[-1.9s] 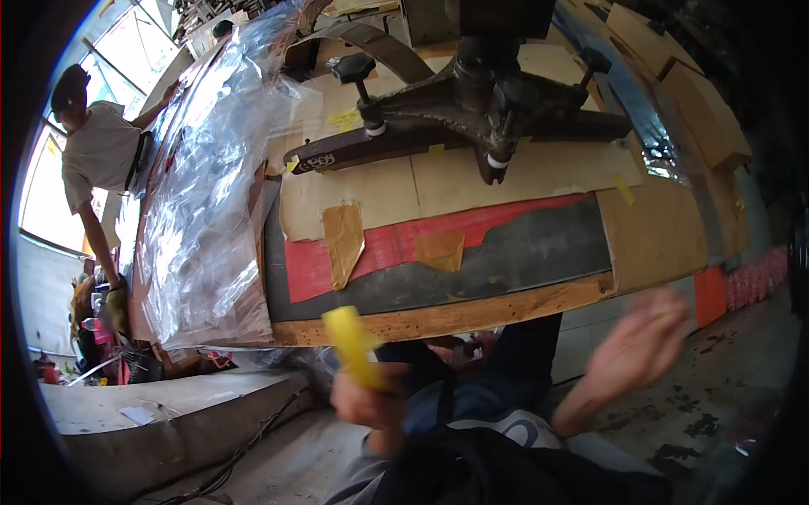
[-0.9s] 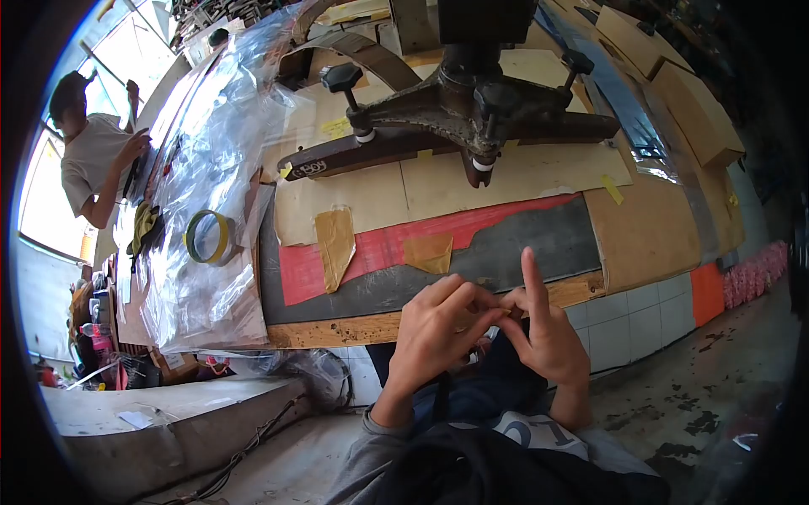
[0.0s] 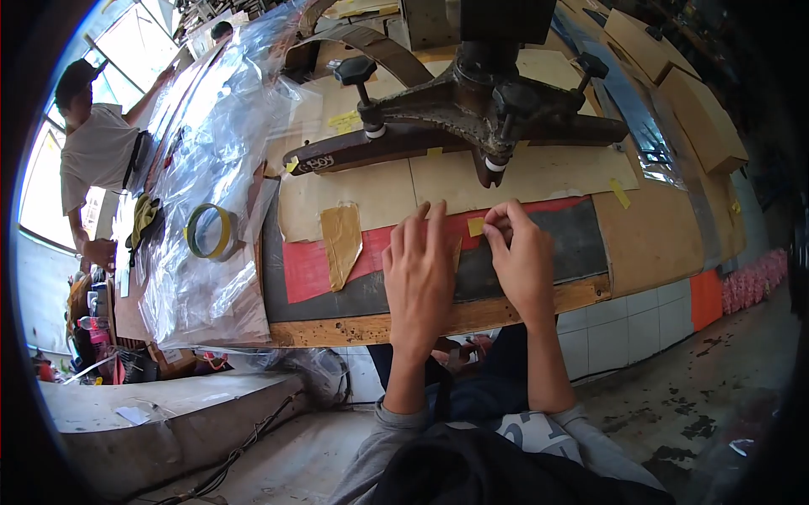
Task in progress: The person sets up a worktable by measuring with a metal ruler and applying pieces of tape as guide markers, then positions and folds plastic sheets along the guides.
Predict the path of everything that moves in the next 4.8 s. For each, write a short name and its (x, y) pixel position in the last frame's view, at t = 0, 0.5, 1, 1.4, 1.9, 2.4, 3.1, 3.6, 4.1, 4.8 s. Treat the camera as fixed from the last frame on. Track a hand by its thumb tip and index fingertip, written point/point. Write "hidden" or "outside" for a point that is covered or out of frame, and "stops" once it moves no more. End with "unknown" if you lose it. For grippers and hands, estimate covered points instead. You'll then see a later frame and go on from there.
small piece of yellow tape: (477, 226) (468, 209) stops
right hand: (488, 224)/(493, 219) (477, 205)/(480, 203) (470, 218)/(474, 208) (497, 235)/(488, 208) (491, 249)/(475, 219) (496, 238)/(477, 212) (501, 234)/(487, 206) (483, 237)/(473, 219) (632, 232)/(633, 213) (719, 222)/(724, 223)

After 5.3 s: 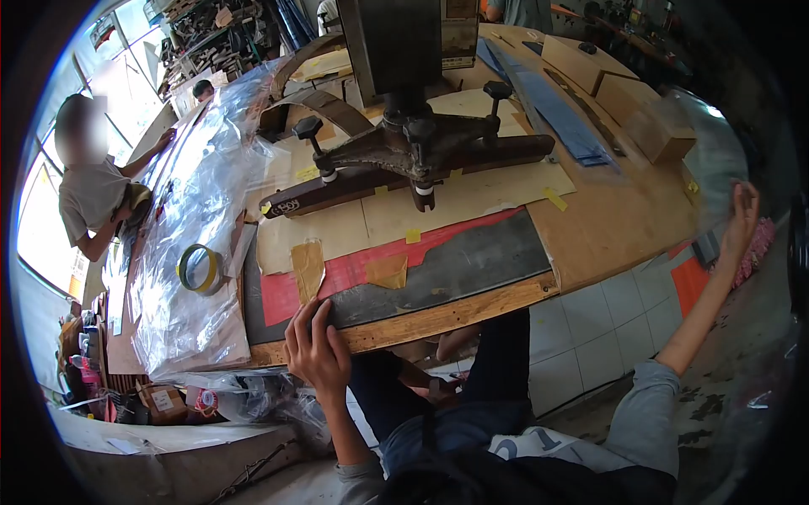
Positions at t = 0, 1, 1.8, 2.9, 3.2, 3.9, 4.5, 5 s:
long clear plastic sheets: (708, 158) (473, 384) (477, 341) (479, 333) (470, 351) (468, 413) (407, 385) (429, 377)
left hand: (330, 326)/(325, 303) (441, 392)/(424, 329) (461, 379)/(438, 342) (464, 381)/(447, 342) (462, 383)/(427, 339) (448, 415)/(445, 406) (335, 384)/(318, 391) (355, 353)/(318, 332)
right hand: (739, 189)/(740, 181) (602, 410)/(510, 350) (464, 269)/(488, 210) (464, 281)/(466, 257) (475, 347)/(468, 336) (475, 359)/(468, 360) (582, 259)/(556, 217) (542, 18)/(497, 6)

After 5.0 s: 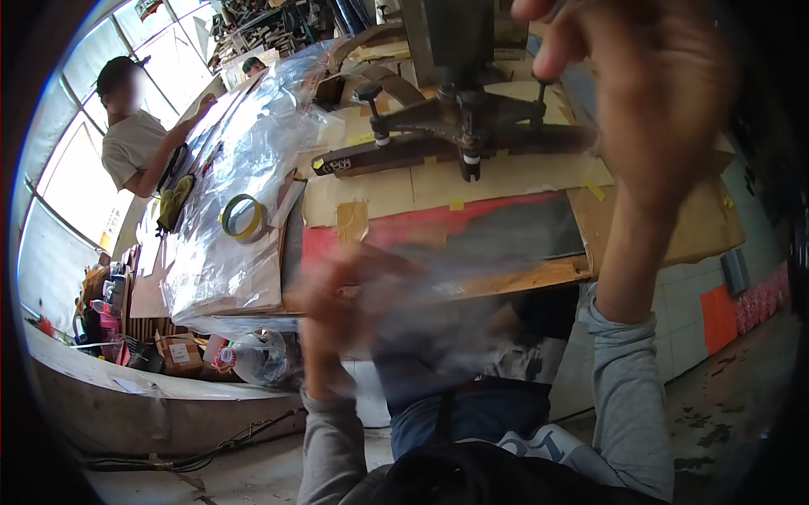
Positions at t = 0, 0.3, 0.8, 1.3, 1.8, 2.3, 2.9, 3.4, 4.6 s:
long clear plastic sheets: (461, 303) (494, 302) (508, 302) (454, 322) (468, 295) (476, 297) (475, 301) (474, 292) (473, 290)
left hand: (390, 285)/(361, 250) (449, 329)/(477, 310) (476, 374)/(487, 374) (419, 346)/(425, 348) (427, 315)/(436, 315) (431, 306)/(453, 301) (460, 286)/(470, 239) (452, 283)/(469, 244) (443, 268)/(462, 230)
right hand: outside (479, 76)/(474, 73) (494, 150)/(496, 151) (533, 381)/(526, 339) (446, 347)/(448, 319) (571, 324)/(552, 331) (506, 227)/(499, 200) (500, 227)/(492, 202) (490, 200)/(483, 182)

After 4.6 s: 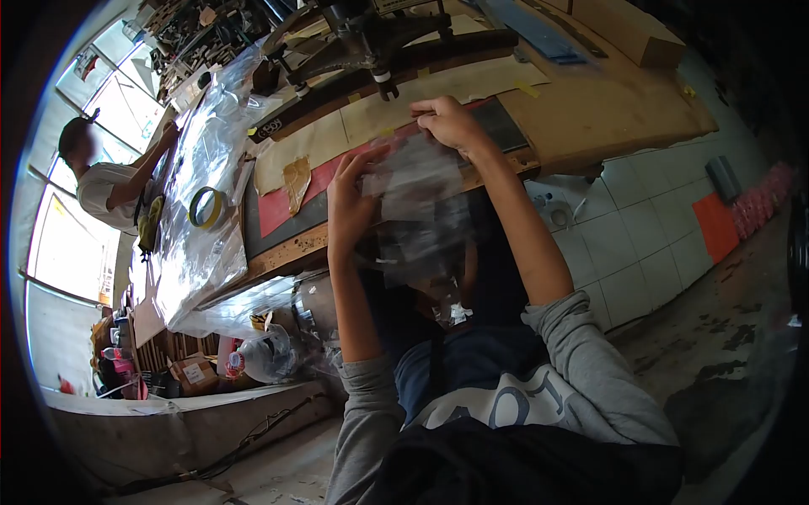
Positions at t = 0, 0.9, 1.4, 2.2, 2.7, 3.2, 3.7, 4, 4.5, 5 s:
long clear plastic sheets: (421, 208) (424, 199) (430, 197) (432, 197) stops
left hand: (380, 189)/(386, 147) (382, 189)/(386, 146) (389, 183)/(388, 149) (386, 196)/(393, 152) (384, 194)/(392, 152) (390, 189)/(393, 140) (401, 193)/(399, 143) stops

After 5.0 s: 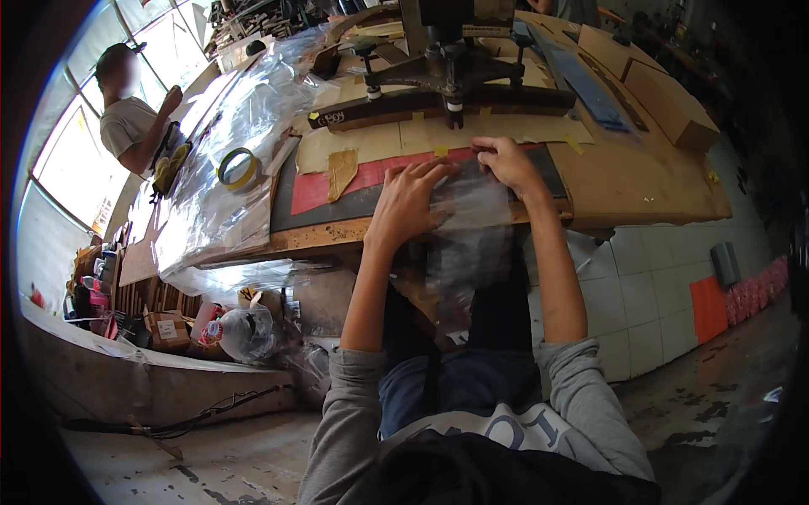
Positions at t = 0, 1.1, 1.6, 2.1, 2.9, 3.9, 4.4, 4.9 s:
long clear plastic sheets: (471, 227) (467, 214) (468, 215) (470, 200) (468, 226) (465, 192) stops
left hand: (446, 208)/(454, 167) (453, 209)/(463, 181) (451, 212)/(462, 183) (446, 215)/(463, 190) (428, 215)/(457, 190) (422, 219)/(446, 198) stops
right hand: (477, 158)/(470, 145) (460, 217)/(472, 190) (470, 215)/(472, 196) (472, 216)/(475, 196) (489, 217)/(486, 185) (483, 222)/(487, 197) stops

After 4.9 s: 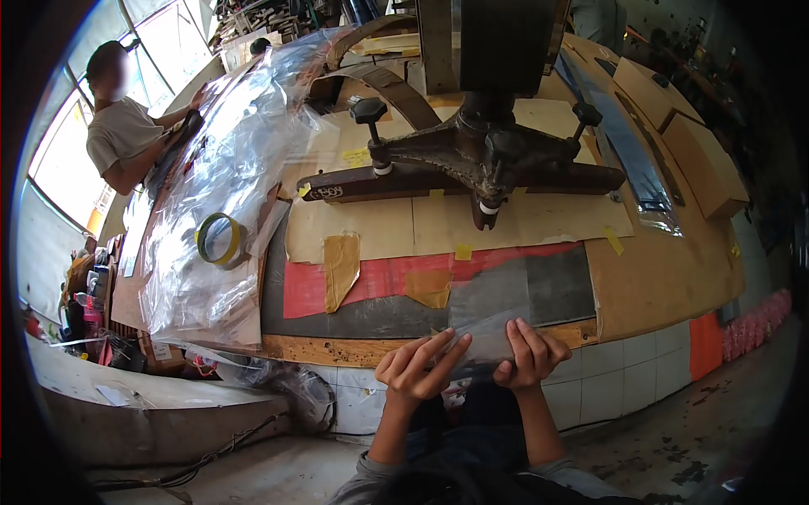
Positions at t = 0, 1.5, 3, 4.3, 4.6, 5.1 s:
left hand: (434, 348)/(466, 334) (453, 346)/(471, 327) (446, 327)/(459, 307) (447, 314)/(455, 297) (447, 310)/(455, 293) (445, 308)/(461, 289)
right hand: (504, 365)/(513, 325) (517, 368)/(516, 338) (507, 232)/(501, 209) (514, 236)/(508, 211) (516, 234)/(507, 208) (518, 231)/(509, 209)

